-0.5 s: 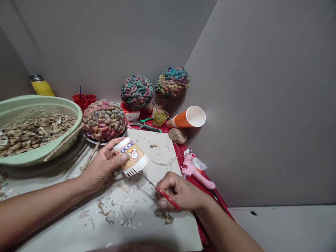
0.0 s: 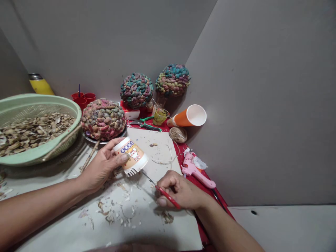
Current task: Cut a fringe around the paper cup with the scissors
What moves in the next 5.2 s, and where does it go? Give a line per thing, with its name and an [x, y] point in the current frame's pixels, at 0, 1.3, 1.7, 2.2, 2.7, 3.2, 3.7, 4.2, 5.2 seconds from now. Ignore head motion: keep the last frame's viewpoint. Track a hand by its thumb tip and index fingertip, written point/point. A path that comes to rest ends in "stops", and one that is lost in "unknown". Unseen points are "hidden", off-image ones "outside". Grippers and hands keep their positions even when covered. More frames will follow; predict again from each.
paper cup with cartoon print: [131, 156] [132, 156] [132, 156] [131, 157] [131, 157] [131, 160] [128, 160] [125, 163] [127, 166]
red-handled scissors: [158, 187] [158, 188] [157, 188] [159, 189] [160, 192] [160, 192] [164, 193] [152, 189] [149, 190]
left hand: [130, 156]/[127, 142] [131, 157]/[128, 140] [130, 159]/[127, 139] [131, 164]/[128, 137] [133, 167]/[129, 137] [132, 170]/[131, 140] [131, 155]/[131, 149] [134, 156]/[131, 154] [135, 160]/[133, 158]
right hand: [156, 212]/[175, 199] [156, 206]/[174, 204] [155, 204]/[173, 205] [160, 207]/[172, 209] [166, 206]/[174, 211] [166, 206]/[175, 211] [161, 213]/[182, 205] [156, 192]/[162, 194] [151, 192]/[160, 196]

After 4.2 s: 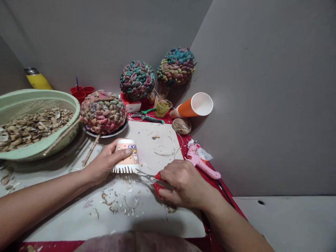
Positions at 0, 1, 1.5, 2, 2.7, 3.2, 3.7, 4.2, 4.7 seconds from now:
paper cup with cartoon print: [126, 156] [128, 159] [127, 152] [132, 152] stops
red-handled scissors: [154, 181] [151, 182] [166, 176] [166, 181] [160, 176] stops
left hand: [135, 149]/[132, 147] [136, 153]/[134, 151] [130, 145]/[131, 144] [130, 146]/[130, 141] stops
right hand: [159, 184]/[165, 185] [153, 184]/[162, 188] [158, 189]/[184, 188] [166, 200]/[186, 185] [161, 193]/[177, 185] [157, 186]/[174, 186] [157, 187]/[172, 189] stops

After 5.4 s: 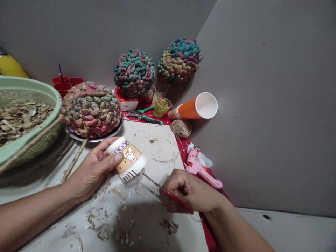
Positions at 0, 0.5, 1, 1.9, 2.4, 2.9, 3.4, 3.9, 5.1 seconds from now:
paper cup with cartoon print: [128, 159] [128, 160] [128, 160] [128, 159] [128, 157] [126, 157] [127, 156] [127, 158] [121, 162]
red-handled scissors: [164, 190] [161, 189] [161, 189] [159, 191] [161, 193] [162, 193] [163, 191] [164, 192] [154, 193]
left hand: [124, 153]/[126, 141] [125, 155]/[125, 142] [125, 155]/[125, 142] [127, 157]/[124, 138] [128, 161]/[124, 137] [130, 165]/[126, 136] [129, 161]/[122, 137] [129, 165]/[125, 138] [128, 157]/[128, 152]
right hand: [164, 208]/[185, 204] [161, 208]/[178, 210] [160, 207]/[177, 210] [158, 208]/[174, 211] [160, 211]/[173, 214] [162, 211]/[176, 213] [169, 207]/[177, 214] [172, 205]/[181, 214] [160, 195]/[169, 202]

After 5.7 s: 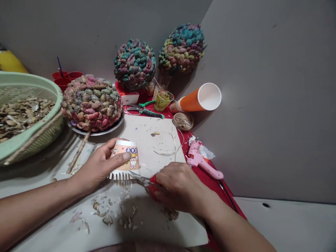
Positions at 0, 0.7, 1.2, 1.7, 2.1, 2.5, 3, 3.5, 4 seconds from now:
paper cup with cartoon print: [125, 159] [124, 158] [124, 151] [125, 151] [125, 150] [125, 150] [126, 152] stops
red-handled scissors: [150, 182] [149, 181] [161, 185] [161, 183] stops
left hand: [135, 153]/[133, 148] [132, 152]/[130, 147] [124, 145]/[126, 136] [124, 146]/[123, 132] [125, 146]/[123, 132] [124, 146]/[123, 133] [124, 148]/[124, 135] [126, 148]/[125, 136] [127, 151]/[127, 136]
right hand: [157, 183]/[163, 189] [155, 180]/[161, 189] [156, 209]/[183, 198] [159, 211]/[181, 198] [159, 210]/[181, 196] [158, 209]/[181, 195] [155, 204]/[180, 196] [156, 201]/[179, 198] [158, 206]/[179, 199]

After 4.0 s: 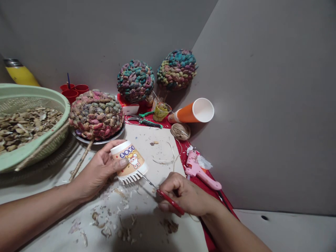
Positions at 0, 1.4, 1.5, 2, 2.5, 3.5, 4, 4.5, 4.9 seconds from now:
red-handled scissors: [159, 190] [162, 191] [162, 191] [162, 191] [162, 191] [164, 194] stops
right hand: [157, 215]/[178, 209] [162, 214]/[180, 212] [162, 214]/[180, 212] [161, 213]/[181, 210] [162, 214]/[181, 212] [166, 216]/[178, 216] [166, 215]/[178, 215] [167, 216]/[178, 217] [167, 212]/[177, 216]

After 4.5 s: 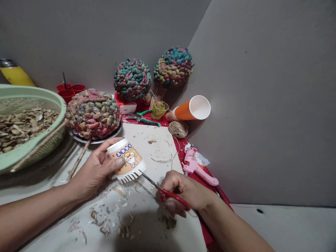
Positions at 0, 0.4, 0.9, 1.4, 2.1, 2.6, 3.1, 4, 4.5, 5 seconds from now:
paper cup with cartoon print: [127, 160] [127, 161] [127, 159] [124, 158] [124, 158] [125, 160] [124, 162] [119, 161] [121, 164] [121, 164]
red-handled scissors: [162, 190] [162, 190] [161, 191] [162, 190] [163, 190] [164, 192] [165, 192] [151, 187] [149, 187] [148, 188]
left hand: [126, 158]/[125, 143] [126, 159]/[125, 143] [128, 164]/[125, 139] [128, 166]/[124, 140] [127, 167]/[123, 137] [127, 169]/[123, 139] [126, 174]/[123, 139] [125, 157]/[127, 148] [128, 160]/[128, 152] [126, 158]/[128, 151]
right hand: [164, 212]/[175, 213] [164, 209]/[174, 213] [166, 210]/[174, 214] [164, 211]/[176, 213] [167, 206]/[178, 208] [173, 211]/[180, 212] [176, 210]/[182, 212] [154, 192]/[164, 196] [151, 193]/[160, 196] [153, 194]/[161, 200]

